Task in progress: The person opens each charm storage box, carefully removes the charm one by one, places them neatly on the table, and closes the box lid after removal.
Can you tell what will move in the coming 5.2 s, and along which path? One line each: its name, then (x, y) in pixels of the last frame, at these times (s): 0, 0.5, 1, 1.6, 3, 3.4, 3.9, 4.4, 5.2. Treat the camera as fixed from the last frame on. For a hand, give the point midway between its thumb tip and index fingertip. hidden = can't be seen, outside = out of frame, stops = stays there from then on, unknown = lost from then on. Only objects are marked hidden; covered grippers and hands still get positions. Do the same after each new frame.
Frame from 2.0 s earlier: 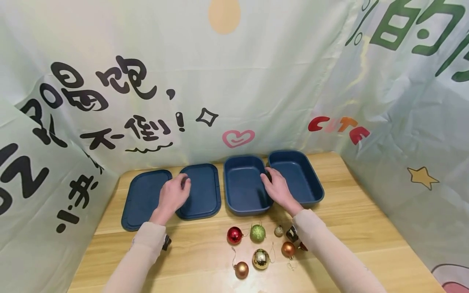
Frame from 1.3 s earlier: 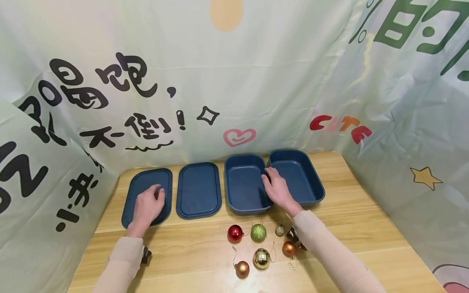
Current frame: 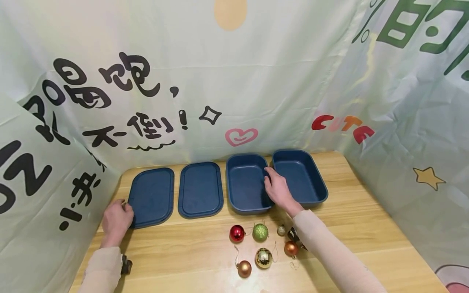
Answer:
dark blue box lid: (151, 197) (151, 197) (151, 196) (150, 196) (154, 190) (156, 189) (159, 183) (166, 181) (190, 175)
left hand: (126, 204) (125, 210) (126, 212) (124, 206) (137, 192) (138, 190) (144, 184) (155, 180) (183, 171)

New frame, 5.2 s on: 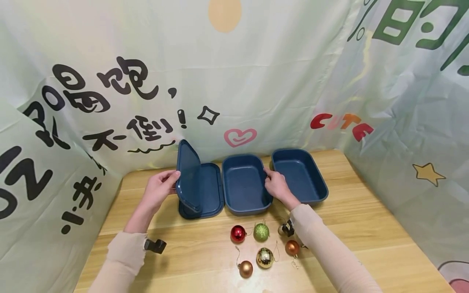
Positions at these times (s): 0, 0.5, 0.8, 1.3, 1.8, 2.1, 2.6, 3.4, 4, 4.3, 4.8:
dark blue box lid: (189, 177) (203, 175) (207, 176) (212, 176) (213, 176) (214, 176) (214, 175) (214, 176) (217, 175) (219, 175) (221, 176)
left hand: (183, 172) (197, 171) (202, 171) (209, 171) (211, 173) (212, 173) (213, 172) (215, 172) (221, 174) stops
right hand: (269, 172) (269, 172) (270, 172) (269, 170) (251, 159) (238, 157) (220, 153) (211, 154) (216, 154) (220, 155) (227, 155)

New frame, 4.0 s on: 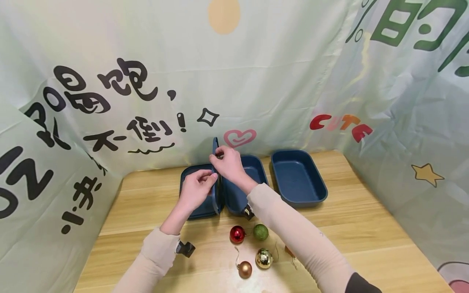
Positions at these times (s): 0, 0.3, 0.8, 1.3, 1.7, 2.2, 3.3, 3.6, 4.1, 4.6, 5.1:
dark blue box lid: (216, 176) (218, 176) (220, 176) (222, 177) (222, 178) (226, 180) (242, 183) (244, 185) stops
left hand: (220, 174) (224, 174) (221, 174) (208, 178) (213, 183) (212, 186) (223, 184) (225, 185) stops
right hand: (215, 155) (219, 155) (226, 156) (230, 158) (231, 159) (240, 159) (261, 170) (263, 172) (266, 169) (265, 172) (266, 173)

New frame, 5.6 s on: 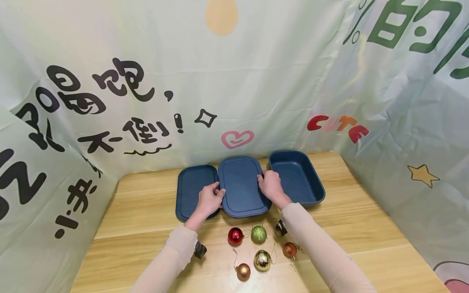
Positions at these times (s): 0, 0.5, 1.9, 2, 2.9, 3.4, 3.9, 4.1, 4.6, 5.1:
left hand: (225, 185) (225, 184) (225, 183) (225, 184) (225, 184) (225, 184) (225, 184) (225, 184) (225, 184) (211, 187)
right hand: (262, 177) (262, 175) (262, 175) (264, 172) (302, 166) (305, 172) (304, 176) (304, 175) (316, 171) (321, 173)

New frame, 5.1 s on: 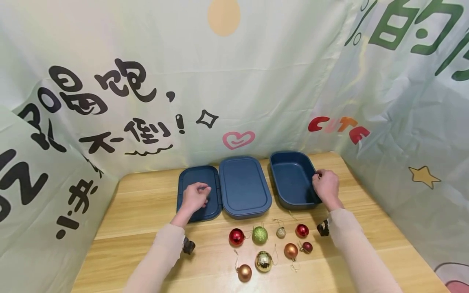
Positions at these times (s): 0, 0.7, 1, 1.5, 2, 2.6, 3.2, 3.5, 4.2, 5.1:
dark blue box lid: (199, 194) (199, 194) (199, 194) (199, 194) (199, 194) (197, 191) (197, 187) (198, 184) (213, 174) (253, 168)
left hand: (212, 187) (175, 192) (176, 195) (181, 196) (180, 198) (179, 187) (185, 177) (187, 172) (202, 161) (247, 155)
right hand: (322, 174) (323, 175) (323, 175) (323, 175) (323, 176) (323, 176) (323, 176) (323, 175) (323, 175) (316, 165)

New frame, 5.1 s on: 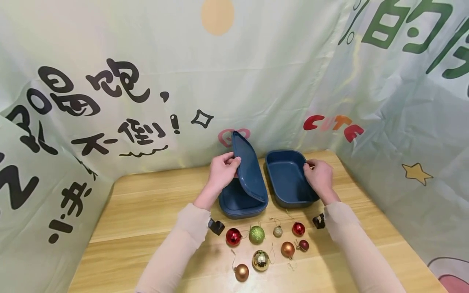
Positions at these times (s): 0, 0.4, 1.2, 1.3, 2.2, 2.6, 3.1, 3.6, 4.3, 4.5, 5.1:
dark blue box lid: (249, 168) (259, 168) (263, 166) (263, 167) (265, 165) (269, 162) (273, 159) (280, 162) (290, 170) (290, 171) (292, 175)
left hand: (243, 155) (254, 155) (260, 154) (260, 154) (266, 155) (262, 163) (269, 169) (266, 174) (272, 175) (274, 177) (278, 184)
right hand: (311, 163) (288, 151) (257, 145) (257, 145) (267, 146) (274, 144) (280, 140) (296, 140) (311, 158) (312, 161) (313, 164)

